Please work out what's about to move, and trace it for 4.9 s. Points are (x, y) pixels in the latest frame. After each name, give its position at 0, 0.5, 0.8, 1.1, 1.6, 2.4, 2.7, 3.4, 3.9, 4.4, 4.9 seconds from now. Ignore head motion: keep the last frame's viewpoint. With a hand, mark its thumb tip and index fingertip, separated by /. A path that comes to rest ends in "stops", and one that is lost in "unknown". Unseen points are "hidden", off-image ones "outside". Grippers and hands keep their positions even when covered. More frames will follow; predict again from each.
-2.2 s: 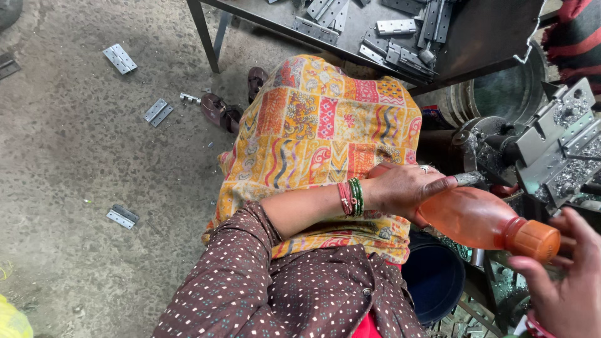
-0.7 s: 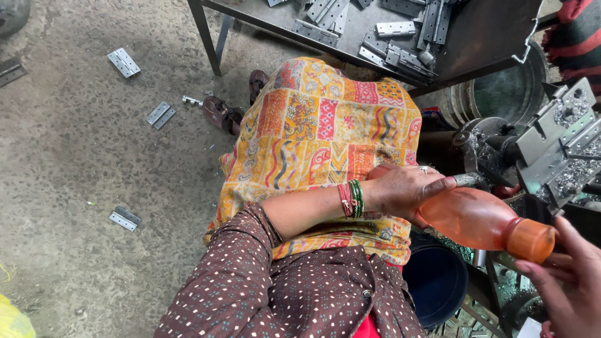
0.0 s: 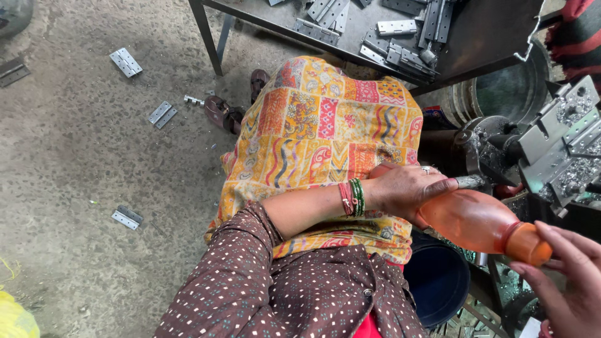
orange plastic bottle: (475, 223) (474, 220) (473, 222) (473, 224) (471, 221) (363, 12) outside outside outside stops
left hand: (425, 227)/(460, 185) (423, 226)/(457, 183) (424, 227)/(457, 184) (420, 228)/(456, 186) (419, 228)/(452, 182) (363, 77)/(317, 11) unknown
right hand: (520, 264)/(545, 228) (515, 265)/(546, 225) (509, 267)/(546, 224) (498, 259)/(539, 221) (482, 243)/(522, 228) (367, 193)/(395, 164) (354, 168)/(366, 150) (352, 161)/(363, 146) (355, 160)/(366, 148) (363, 152)/(371, 144) (365, 151)/(371, 146)

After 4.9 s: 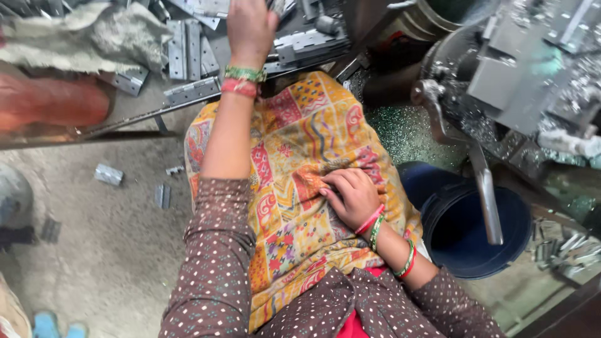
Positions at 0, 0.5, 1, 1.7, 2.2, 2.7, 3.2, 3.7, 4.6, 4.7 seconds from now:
metal machine lever: (483, 178) (483, 178) (479, 189) (424, 163) (434, 165) (438, 161) (426, 164) (425, 171) (437, 176) (449, 173)
steel hinge: (278, 9) (456, 77) (498, 98) (509, 68) (512, 63) (511, 60) (517, 56) (507, 61) (518, 44) (518, 47)
left hand: (272, 14)/outside (430, 104)/(442, 53) (473, 135)/(482, 104) (485, 106)/(494, 75) (493, 88)/(497, 66) (487, 88)/(491, 69) (483, 99)/(489, 79) (485, 85)/(488, 68) (494, 73)/(494, 58) (492, 81)/(490, 66)
right hand: (323, 191)/(326, 181) (332, 200)/(333, 190) (472, 200)/(494, 188) (416, 172)/(430, 173) (423, 176)/(441, 174) (421, 175)/(442, 172) (415, 175)/(431, 170) (411, 178)/(425, 175) (421, 178)/(441, 176) (436, 177)/(455, 176)

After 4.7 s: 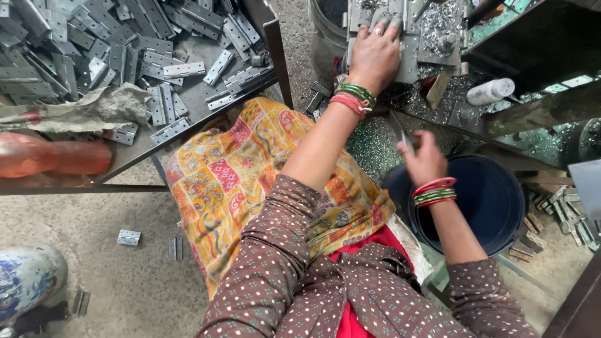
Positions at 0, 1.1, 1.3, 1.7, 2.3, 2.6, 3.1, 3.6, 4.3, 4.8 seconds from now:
metal machine lever: (404, 139) (410, 141) (410, 141) (410, 141) (410, 141) (395, 143) (406, 139) (398, 148) (400, 145) (394, 146)
steel hinge: (405, 15) (399, 10) (374, 32) (398, 39) (405, 39) (405, 35) (405, 35) (406, 34) (404, 25) (406, 21)
left hand: (398, 48)/(394, 38) (402, 33)/(401, 25) (384, 52)/(384, 28) (393, 76)/(390, 51) (394, 69)/(394, 56) (393, 67)/(394, 52) (395, 61)/(395, 48) (394, 64)/(394, 51) (398, 52)/(395, 40) (400, 40)/(396, 35)
right hand: (399, 148)/(418, 143) (434, 129)/(442, 123) (435, 129)/(441, 124) (436, 131)/(441, 126) (434, 129)/(437, 128) (386, 148)/(406, 141) (393, 155)/(417, 148) (387, 160)/(408, 154) (389, 159)/(410, 152) (384, 155)/(398, 154)

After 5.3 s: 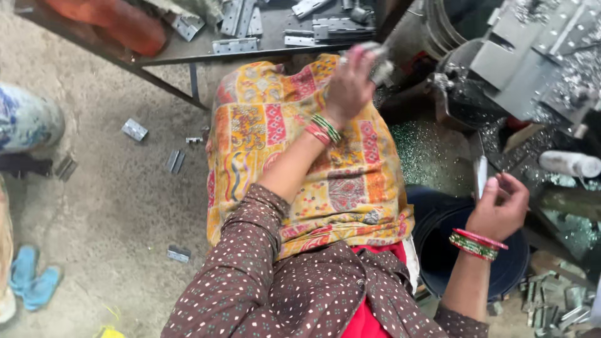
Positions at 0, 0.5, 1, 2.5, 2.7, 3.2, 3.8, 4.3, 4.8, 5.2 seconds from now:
metal machine lever: (481, 174) (479, 173) (479, 168) (465, 161) (454, 162) (451, 170) (443, 173) (438, 165) (437, 168) (462, 156)
steel hinge: (310, 7) hidden hidden (521, 54) (524, 52) (525, 60) (529, 56) (527, 45) (531, 43) (532, 48)
left hand: (378, 69)/(378, 46) (307, 3)/(308, 2) (317, 4)/(319, 1) (503, 81)/(507, 62) (500, 81)/(506, 62) (500, 87)/(504, 68) (499, 89)/(506, 72) (505, 70)/(510, 51) (515, 63)/(514, 52) (512, 76)/(512, 64)
right hand: (493, 179)/(502, 176) (492, 182)/(493, 183) (493, 174)/(494, 178) (450, 169)/(469, 177) (438, 169)/(456, 176) (434, 178)/(456, 182) (426, 176)/(445, 174) (422, 172)/(434, 176) (423, 174)/(438, 179) (458, 171)/(475, 169)

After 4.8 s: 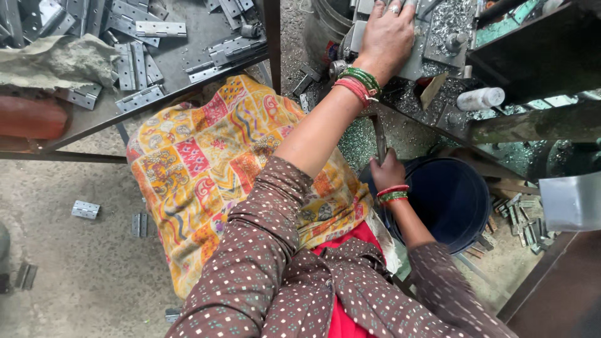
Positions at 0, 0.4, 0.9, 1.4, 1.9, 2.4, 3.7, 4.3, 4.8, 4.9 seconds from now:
metal machine lever: (381, 146) (396, 130) (398, 141) (398, 141) (398, 141) (398, 141) (386, 142) (380, 144) (394, 144) (384, 145)
steel hinge: (416, 9) (417, 15) (409, 62) (409, 20) (411, 25) (409, 33) (415, 30) (411, 33) (414, 23) (413, 21)
left hand: (408, 32)/(405, 22) (409, 46)/(406, 34) (419, 82)/(422, 64) (388, 44)/(388, 17) (400, 61)/(400, 46) (397, 64)/(396, 52) (403, 55)/(400, 46) (400, 58)/(400, 43) (406, 44)/(402, 37) (405, 42)/(402, 33)
right hand: (371, 155)/(386, 155) (397, 144)/(412, 137) (414, 134)/(427, 127) (413, 136)/(425, 130) (410, 137)/(421, 132) (407, 137)/(417, 133) (372, 154)/(385, 155) (372, 155)/(385, 154) (379, 155)/(399, 157) (376, 151)/(393, 153)

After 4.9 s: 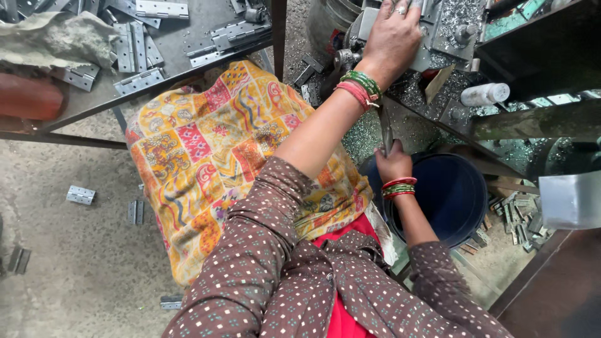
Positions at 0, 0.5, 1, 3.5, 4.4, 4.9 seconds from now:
metal machine lever: (387, 137) (398, 130) (383, 134) (390, 114) (394, 125) (390, 123)
steel hinge: (161, 9) (161, 9) (161, 9) hidden (404, 33) (407, 8)
left hand: (414, 30)/(411, 21) (408, 37)/(405, 31) (408, 33)/(407, 23) (176, 15)/(173, 17) (392, 56)/(392, 36) (396, 44)/(398, 25)
right hand: (379, 143)/(396, 145) (382, 143)/(404, 142) (371, 144)/(388, 140) (395, 125)/(401, 125) (382, 138)/(406, 128) (378, 137)/(395, 138)

